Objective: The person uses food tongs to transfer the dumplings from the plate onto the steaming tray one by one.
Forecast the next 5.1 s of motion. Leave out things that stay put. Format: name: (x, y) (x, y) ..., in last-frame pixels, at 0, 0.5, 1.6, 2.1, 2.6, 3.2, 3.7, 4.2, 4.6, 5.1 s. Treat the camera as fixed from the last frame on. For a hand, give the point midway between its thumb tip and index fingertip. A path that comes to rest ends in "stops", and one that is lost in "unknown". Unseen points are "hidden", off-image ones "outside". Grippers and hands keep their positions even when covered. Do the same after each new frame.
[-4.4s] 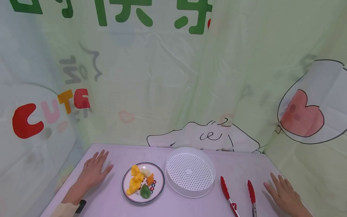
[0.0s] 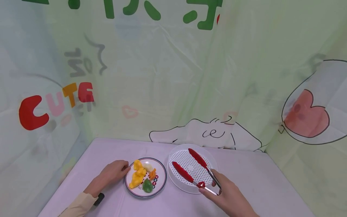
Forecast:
red-tipped metal tongs: (200, 176) (173, 186) (165, 194) (166, 191) (171, 188) (188, 176) (204, 171) (205, 172) (205, 173) (202, 171)
green dumpling: (148, 186) (148, 186) (149, 185) (150, 183) (152, 179) (168, 165) (189, 162) (191, 166) stops
right hand: (213, 180) (186, 191) (177, 200) (178, 199) (181, 194) (198, 183) (216, 177) (216, 179) (216, 181) (213, 177)

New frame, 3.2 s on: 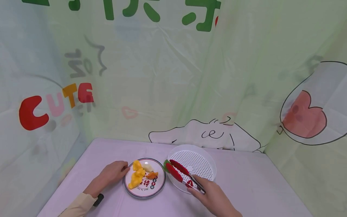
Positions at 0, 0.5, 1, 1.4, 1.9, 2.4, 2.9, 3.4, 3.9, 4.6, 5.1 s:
red-tipped metal tongs: (187, 177) (203, 172) (204, 173) (204, 173) (201, 171) (189, 175) (171, 184) (167, 184) stops
green dumpling: (168, 165) (188, 163) (190, 167) stops
right hand: (196, 183) (215, 177) (215, 179) (215, 181) (211, 178) (199, 181) (184, 190) (179, 190) stops

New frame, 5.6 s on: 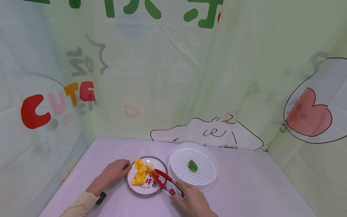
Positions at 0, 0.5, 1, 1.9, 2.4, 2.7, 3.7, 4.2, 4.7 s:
red-tipped metal tongs: (169, 184) (170, 184) (171, 183) (183, 174) (196, 169) (196, 172) (196, 173) (188, 171) (173, 166)
orange dumpling: (153, 172) (152, 172) (152, 171) (164, 159) (178, 154) (180, 159) (180, 166) stops
right hand: (180, 192) (181, 191) (182, 189) (194, 179) (206, 175) (207, 178) (206, 181) (200, 176) (187, 170)

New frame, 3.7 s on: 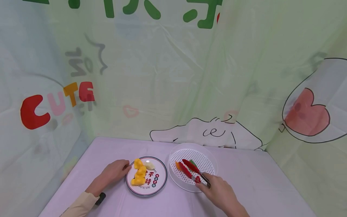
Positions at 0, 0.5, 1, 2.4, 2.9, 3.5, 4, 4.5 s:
red-tipped metal tongs: (195, 173) (187, 171) (172, 166) (163, 168) (163, 168) (164, 167) (166, 166) (171, 163)
white dumpling: (150, 166) (150, 166) (150, 166) (150, 166) (151, 165) (151, 163) (153, 161) (157, 157)
right hand: (206, 180) (199, 175) (186, 170) (176, 172) (176, 172) (177, 170) (179, 170) (184, 168)

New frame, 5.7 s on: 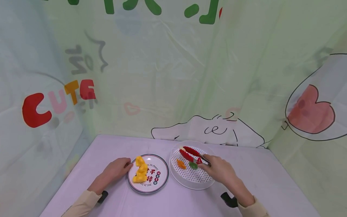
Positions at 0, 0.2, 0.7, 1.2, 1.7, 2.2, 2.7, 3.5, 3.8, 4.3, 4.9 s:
red-tipped metal tongs: (196, 157) (196, 158) (195, 159) (195, 158) (192, 157) (181, 160) (167, 169) (156, 183) stops
right hand: (208, 162) (208, 163) (207, 164) (208, 163) (205, 161) (194, 164) (180, 171) (168, 185) stops

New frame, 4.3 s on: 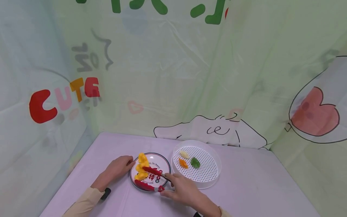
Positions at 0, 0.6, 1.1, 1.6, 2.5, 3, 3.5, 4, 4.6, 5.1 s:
red-tipped metal tongs: (158, 181) (158, 181) (160, 181) (163, 179) (173, 171) (188, 163) (204, 158) (207, 157) (207, 158) (200, 155)
yellow dumpling: (142, 175) (142, 175) (145, 174) (148, 173) (159, 163) (173, 153) (191, 149) (196, 150) stops
right hand: (170, 185) (169, 185) (172, 185) (175, 184) (185, 176) (199, 168) (216, 163) (219, 163) (219, 162) (213, 161)

